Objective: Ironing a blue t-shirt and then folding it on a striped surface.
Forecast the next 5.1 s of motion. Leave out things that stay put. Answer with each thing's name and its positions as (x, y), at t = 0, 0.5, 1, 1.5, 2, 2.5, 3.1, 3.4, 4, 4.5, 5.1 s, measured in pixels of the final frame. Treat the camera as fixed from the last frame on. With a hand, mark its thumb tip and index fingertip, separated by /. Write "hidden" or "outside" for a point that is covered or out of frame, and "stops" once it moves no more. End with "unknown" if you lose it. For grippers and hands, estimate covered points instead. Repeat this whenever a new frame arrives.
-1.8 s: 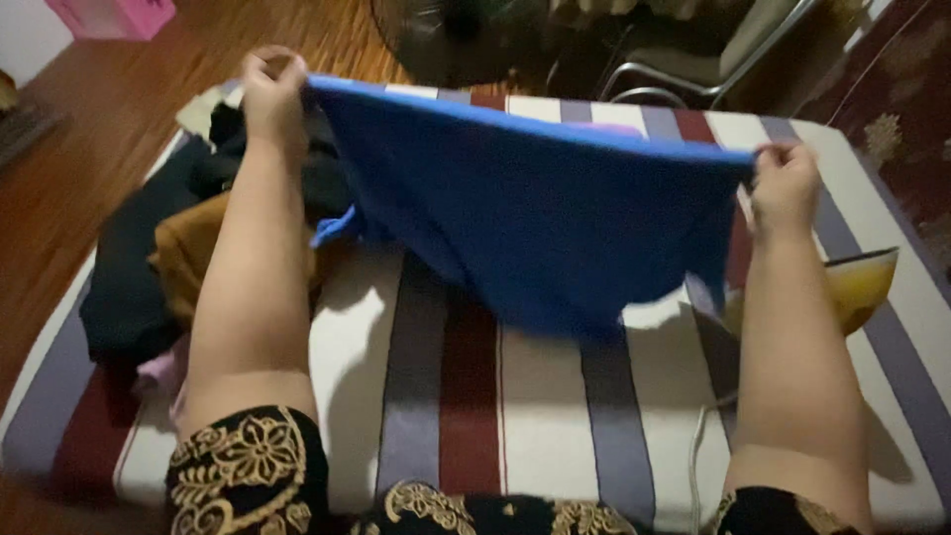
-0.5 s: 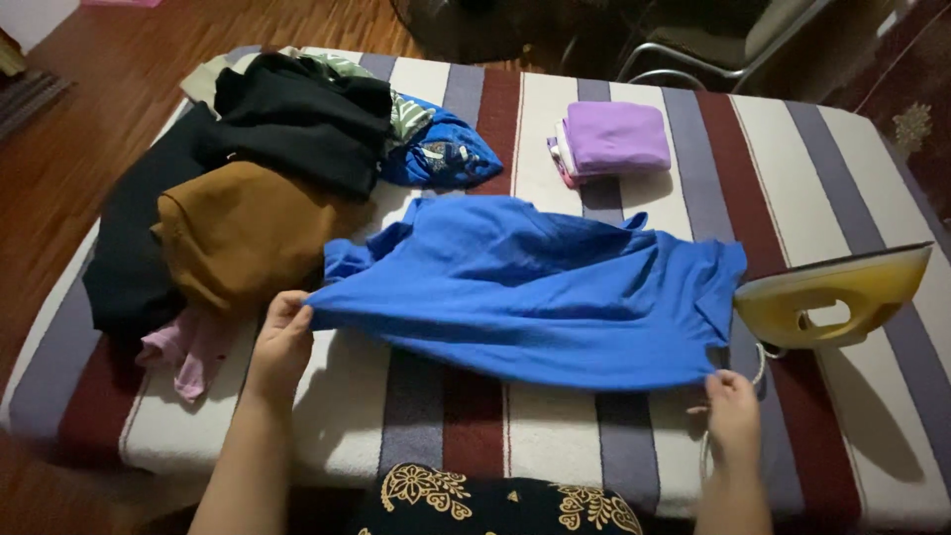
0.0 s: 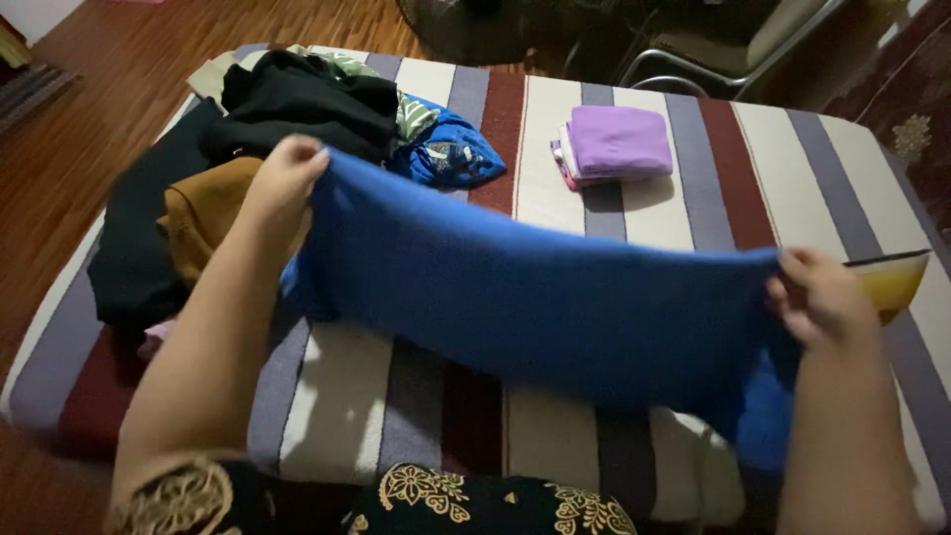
plain blue t-shirt: (535, 309) (525, 140) (508, 369) (510, 346) (554, 161) (514, 302) (505, 368) (506, 406) (508, 403) (496, 414) (497, 418)
left hand: (322, 156)/(322, 148) (245, 50)/(253, 68) (312, 416)/(296, 414) (292, 362)/(303, 355) (361, 12)/(368, 17) (324, 165)/(314, 170) (248, 349)/(245, 316) (312, 420)/(304, 401) (287, 402)/(280, 394) (214, 414)/(220, 398) (250, 426)/(255, 421)
right hand: (799, 249)/(786, 251) (866, 227)/(876, 216) (697, 463)/(698, 450) (737, 391)/(733, 383) (830, 141)/(835, 132) (828, 333)/(839, 310) (752, 381)/(742, 358) (696, 463)/(678, 438) (714, 453)/(713, 438) (776, 474)/(762, 431) (735, 472)/(724, 454)

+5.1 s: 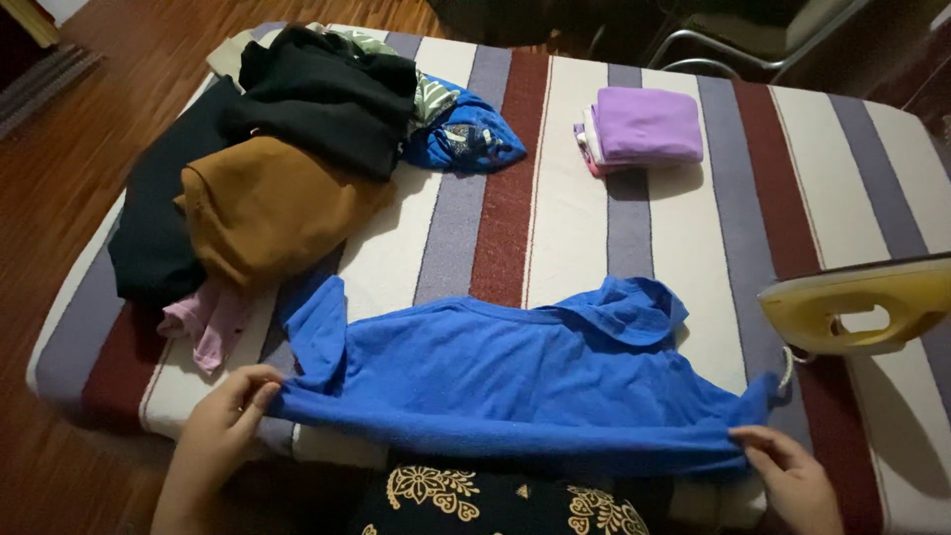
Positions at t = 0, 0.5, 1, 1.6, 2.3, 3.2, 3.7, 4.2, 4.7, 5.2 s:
plain blue t-shirt: (513, 386) (521, 387) (517, 381) (524, 349) (577, 78) (530, 331) (518, 346) (525, 297) (533, 290) (535, 288)
left hand: (273, 384)/(278, 379) (283, 417)/(297, 389) (289, 389)/(300, 368) (263, 287)/(273, 276) outside (358, 423)/(357, 423) (395, 281)/(375, 267) (387, 165)/(376, 161) (449, 188)/(444, 157) (477, 235)/(473, 229)
right hand: (754, 450)/(744, 432) (765, 462)/(757, 444) (731, 444)/(730, 416) (812, 393)/(806, 373) (899, 78)/(902, 63) (740, 432)/(735, 421) (640, 215)/(669, 203) (693, 188)/(700, 186) (663, 209)/(680, 198) (606, 250)/(614, 242)

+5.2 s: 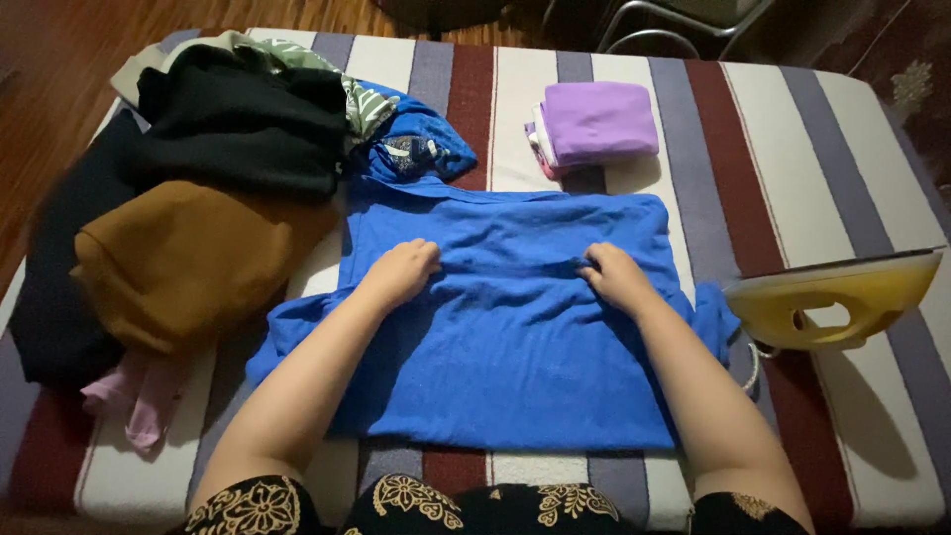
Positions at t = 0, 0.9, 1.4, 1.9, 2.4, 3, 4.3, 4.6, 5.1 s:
plain blue t-shirt: (505, 320) (499, 309) (505, 307) (504, 306) (492, 321) (493, 324) (490, 304) stops
left hand: (438, 267)/(433, 261) (446, 222)/(449, 212) (444, 207)/(434, 176) (355, 283)/(354, 264) (269, 364)/(244, 338) (312, 366)/(303, 337) (618, 253)/(614, 246) (624, 258)/(618, 246) (577, 318)/(549, 304)
right hand: (579, 271)/(587, 261) (574, 226)/(581, 205) (602, 200)/(620, 185) (697, 296)/(701, 295) (677, 348)/(685, 356) (602, 379)/(607, 364) (595, 393)/(592, 388) (617, 439)/(604, 423) (610, 408)/(611, 382)

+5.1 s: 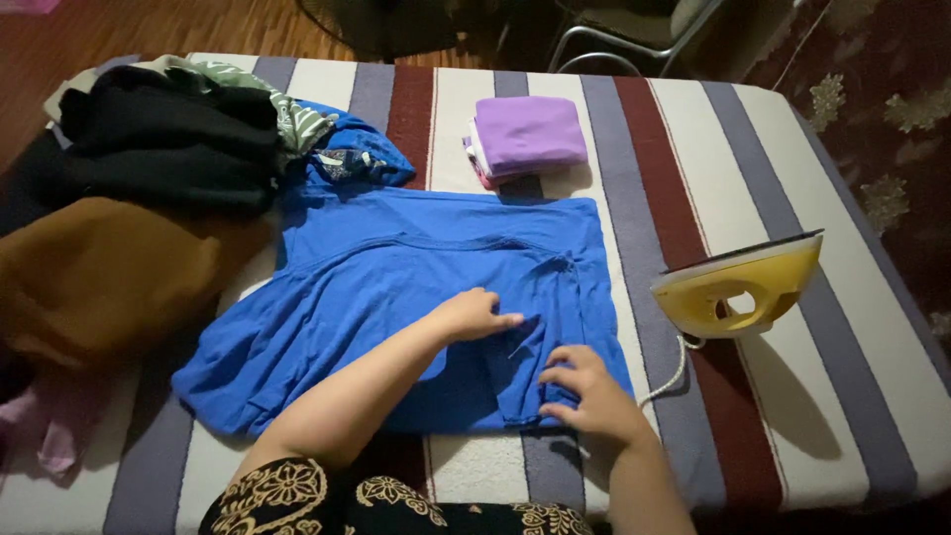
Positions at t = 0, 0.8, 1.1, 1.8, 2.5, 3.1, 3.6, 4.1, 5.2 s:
plain blue t-shirt: (431, 312) (433, 312) (430, 308) (441, 310) (440, 320) (456, 317) (461, 319) (468, 317) (466, 312)
left hand: (519, 321)/(494, 309) (479, 284)/(474, 273) (496, 299)/(494, 275) (440, 338)/(429, 292) (232, 364)/(218, 364) (370, 360)/(369, 340) (340, 306)/(351, 288) (322, 278)/(329, 247) (373, 355)/(379, 313)
right hand: (546, 405)/(546, 379) (528, 403)/(524, 394) (573, 353)/(572, 345) (565, 363)/(578, 325) (582, 355)/(599, 313) (592, 355)/(601, 324) (588, 355)/(591, 332) (362, 364)/(367, 324) (472, 328)/(482, 285)

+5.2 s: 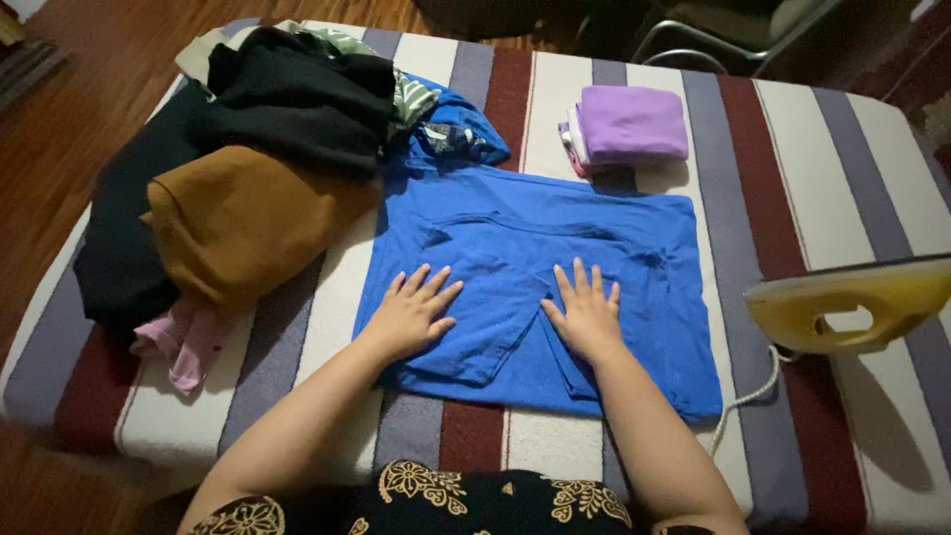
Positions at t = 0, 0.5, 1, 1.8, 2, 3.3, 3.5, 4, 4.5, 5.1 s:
plain blue t-shirt: (538, 290) (535, 296) (535, 299) (536, 275) (535, 251) (532, 246) (537, 244) (532, 247) (537, 287) (519, 368)
left hand: (452, 320)/(460, 281) (409, 376)/(414, 327) (354, 399)/(347, 387) (348, 301)/(351, 289) (385, 220)/(381, 215) (391, 215)/(382, 198) (384, 212)/(387, 208) (381, 298)/(397, 259) (338, 311)/(353, 294) (303, 386)/(322, 367)
right hand: (545, 306)/(558, 265) (629, 366)/(629, 322) (691, 434)/(711, 432) (739, 353)/(731, 347) (713, 275)/(715, 272) (693, 266)/(708, 259) (698, 266)/(701, 259) (686, 336)/(679, 310) (765, 384)/(747, 349) (774, 446)/(758, 417)

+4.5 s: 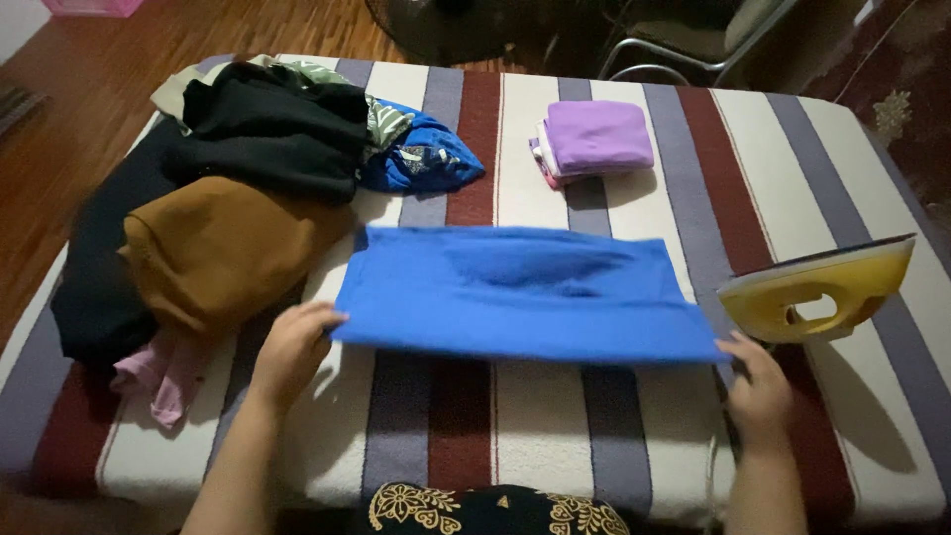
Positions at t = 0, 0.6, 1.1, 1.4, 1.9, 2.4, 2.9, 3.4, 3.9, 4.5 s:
plain blue t-shirt: (520, 297) (507, 378) (507, 380) (518, 346) (511, 391) (525, 376) (529, 174) (535, 285) (514, 157) (505, 406)
left hand: (324, 332)/(339, 315) (291, 410)/(310, 389) (291, 383)/(298, 372) (304, 314)/(300, 297) (329, 424)/(349, 400) (353, 361)/(336, 343) (371, 100)/(361, 72) (366, 180)/(358, 153) (357, 89)/(363, 58) (320, 483)/(337, 431)
right hand: (745, 377)/(725, 344) (758, 437)/(741, 410) (751, 417)/(748, 405) (743, 357)/(742, 350) (698, 448)/(695, 418) (724, 391)/(720, 372) (725, 181)/(729, 159) (723, 245)/(720, 232) (697, 154)/(697, 138) (722, 481)/(697, 443)

